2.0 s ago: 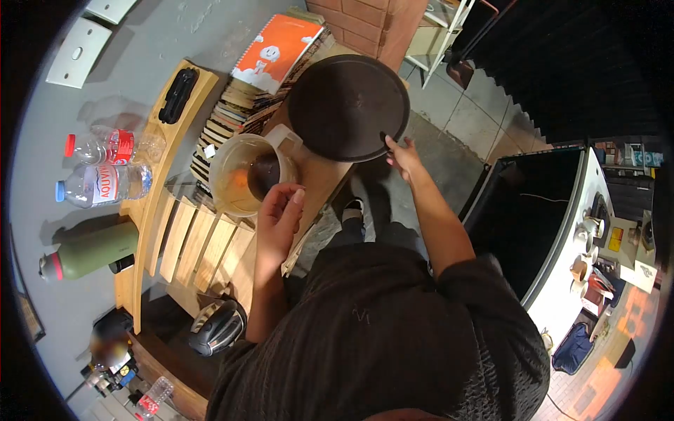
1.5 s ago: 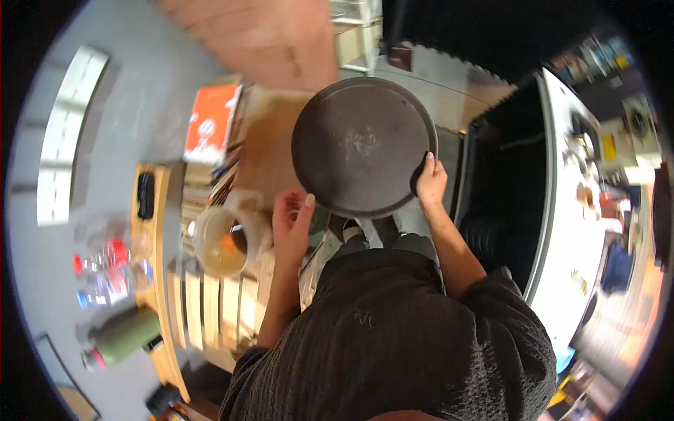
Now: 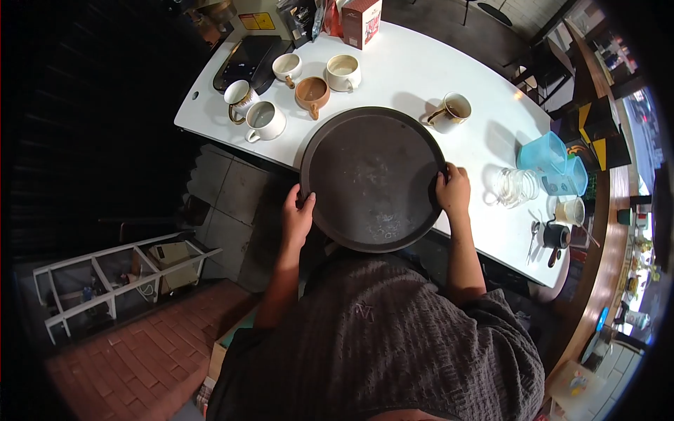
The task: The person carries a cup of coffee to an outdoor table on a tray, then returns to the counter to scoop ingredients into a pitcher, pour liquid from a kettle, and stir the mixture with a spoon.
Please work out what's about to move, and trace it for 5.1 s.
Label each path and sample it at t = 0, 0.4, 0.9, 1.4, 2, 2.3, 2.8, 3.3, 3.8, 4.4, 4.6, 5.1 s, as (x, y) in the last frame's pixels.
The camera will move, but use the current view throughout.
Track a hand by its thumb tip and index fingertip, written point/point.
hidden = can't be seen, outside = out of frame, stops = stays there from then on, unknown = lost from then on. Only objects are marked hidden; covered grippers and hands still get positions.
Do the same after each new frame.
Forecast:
round dark brown tray: (373, 179) (369, 179) (374, 180) (388, 174) (389, 173) (393, 175) (400, 176) (320, 222) (157, 281) (111, 193) (102, 167) (105, 112)
white cup with gold handle: (452, 112) (452, 112) (459, 110) (414, 128) (393, 151) (389, 149) (388, 153) (335, 175) (179, 238) (119, 187) (111, 163) (123, 105)
left hand: (312, 194)/(303, 185) (307, 199)/(302, 192) (313, 208)/(306, 199) (326, 200)/(320, 192) (325, 199)/(317, 189) (329, 180)/(326, 183) (317, 184)/(316, 184) (252, 234)/(259, 223) (151, 299)/(156, 288) (105, 233)/(111, 224) (94, 205)/(101, 199) (98, 132)/(104, 129)
right hand: (440, 175)/(445, 166) (423, 119)/(437, 117) (446, 119)/(440, 121) (415, 156)/(409, 157) (411, 173)/(413, 171) (448, 146)/(455, 143) (454, 146)/(453, 145) (426, 149)/(424, 153) (217, 198)/(225, 196) (138, 137)/(143, 138) (131, 118)/(136, 118) (139, 82)/(143, 84)

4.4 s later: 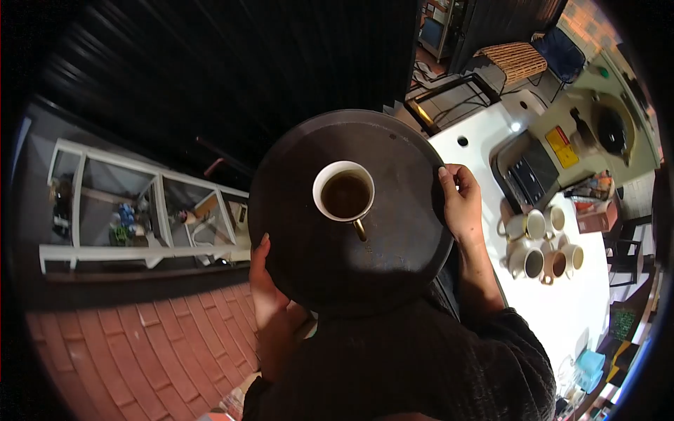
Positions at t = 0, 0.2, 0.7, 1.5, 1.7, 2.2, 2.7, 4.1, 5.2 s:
round dark brown tray: (351, 213) (340, 145) (355, 52) (461, 21) (477, 24) (499, 23) (525, 30) (597, 72) (599, 73)
white cup with gold handle: (343, 193) (335, 125) (365, 41) (470, 20) (486, 24) (510, 25) (534, 31) (601, 73) (612, 74)
left hand: (263, 238)/(277, 224) (255, 167)/(269, 160) (300, 43)/(306, 47) outside/(446, 3) (463, 1)/(469, 8) (500, 7)/(503, 15) (519, 13)/(523, 21) (585, 52)/(585, 59) (591, 58)/(593, 63)
right hand: (443, 169)/(441, 173) (429, 113)/(428, 118) (432, 59)/(433, 67) (498, 56)/(496, 62) (505, 57)/(503, 62) (511, 45)/(510, 51) (540, 53)/(540, 57) (614, 93)/(615, 97) (612, 77)/(611, 77)

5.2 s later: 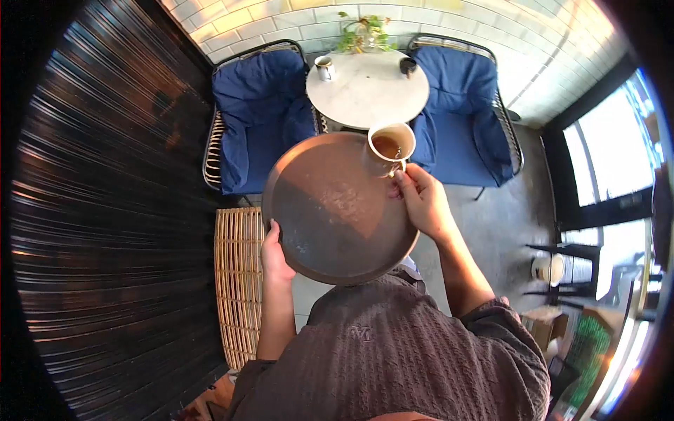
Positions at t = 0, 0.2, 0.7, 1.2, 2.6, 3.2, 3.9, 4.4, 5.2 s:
round dark brown tray: (340, 208) (315, 178) (289, 172) (287, 176) outside outside outside outside outside
white cup with gold handle: (389, 146) (393, 90) (375, 91) (371, 94) hidden hidden hidden hidden hidden
left hand: (274, 219)/(292, 211) (262, 199)/(277, 192) (241, 195)/(251, 193) (242, 203)/(254, 200) outside outside outside outside outside
right hand: (398, 175)/(394, 178) (398, 109)/(398, 114) (378, 101)/(377, 105) (374, 103)/(373, 108) outside outside outside outside outside

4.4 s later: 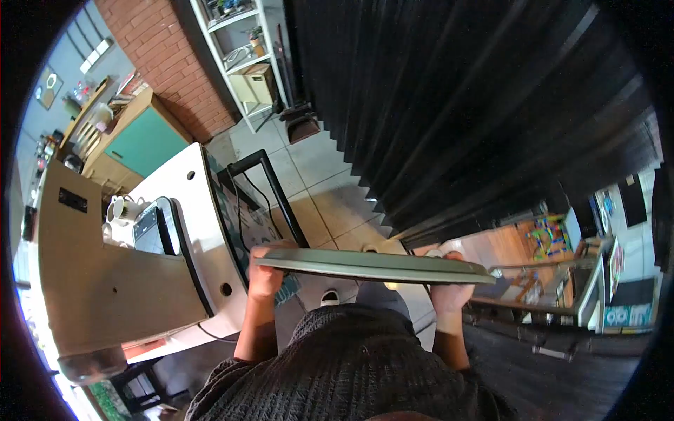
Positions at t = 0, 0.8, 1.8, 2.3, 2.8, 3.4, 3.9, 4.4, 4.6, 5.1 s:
round dark brown tray: (374, 267) (263, 90) (196, 40) (145, 81) (117, 103) (118, 107) (126, 105) stops
left hand: (264, 269)/(290, 259) (203, 150)/(208, 147) (175, 61)/(171, 69) (128, 108)/(128, 113) (103, 125)/(104, 133) (105, 125)/(107, 135) (114, 118)/(117, 122) stops
right hand: (472, 267)/(450, 257) (318, 71)/(313, 71) (233, 23)/(230, 29) (172, 64)/(169, 65) (142, 83)/(140, 83) (138, 94)/(141, 94) (144, 95)/(151, 93) stops

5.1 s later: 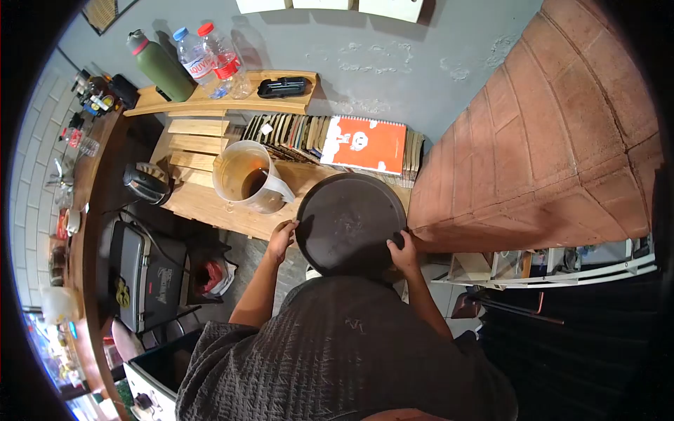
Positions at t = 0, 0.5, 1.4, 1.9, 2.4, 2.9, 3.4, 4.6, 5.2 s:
left hand: (294, 222)/(295, 222) (228, 303)/(230, 299) outside outside outside outside outside outside outside
right hand: (390, 240)/(401, 231) (340, 258)/(323, 248) (180, 368)/(174, 369) (151, 372)/(148, 374) (127, 372)/(122, 372) (128, 382)/(124, 384) (145, 403)/(143, 405) (123, 406)/(123, 405) (120, 408)/(123, 407)

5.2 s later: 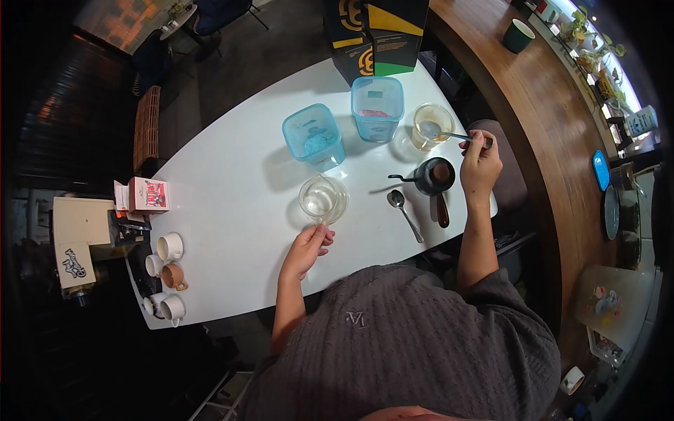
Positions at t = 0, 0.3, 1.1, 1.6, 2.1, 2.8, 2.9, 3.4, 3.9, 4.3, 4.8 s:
clear glass pitcher: (322, 199) (321, 201) (343, 209) (333, 213) (304, 216) (274, 239) (275, 242) (274, 241) (290, 228) stops
long spoon with brown handle: (456, 135) (464, 136) (477, 168) (391, 220) (348, 151) (310, 138) (310, 139) (323, 132) (340, 132) stops
left hand: (320, 223)/(329, 237) (320, 228)/(328, 243) (334, 239)/(339, 251) (323, 242)/(332, 253) (299, 250)/(308, 258) (274, 269)/(288, 273) (276, 271)/(289, 275) (275, 271)/(289, 274) (286, 258)/(300, 264) stops
right hand: (479, 133)/(473, 132) (490, 138)/(483, 137) (517, 184)/(505, 176) (438, 243)/(428, 233) (387, 168)/(380, 156) (309, 132)/(312, 129) (309, 133)/(313, 130) (341, 117)/(343, 118) (368, 123)/(363, 120) (367, 129)/(364, 126) (368, 130)/(364, 126)

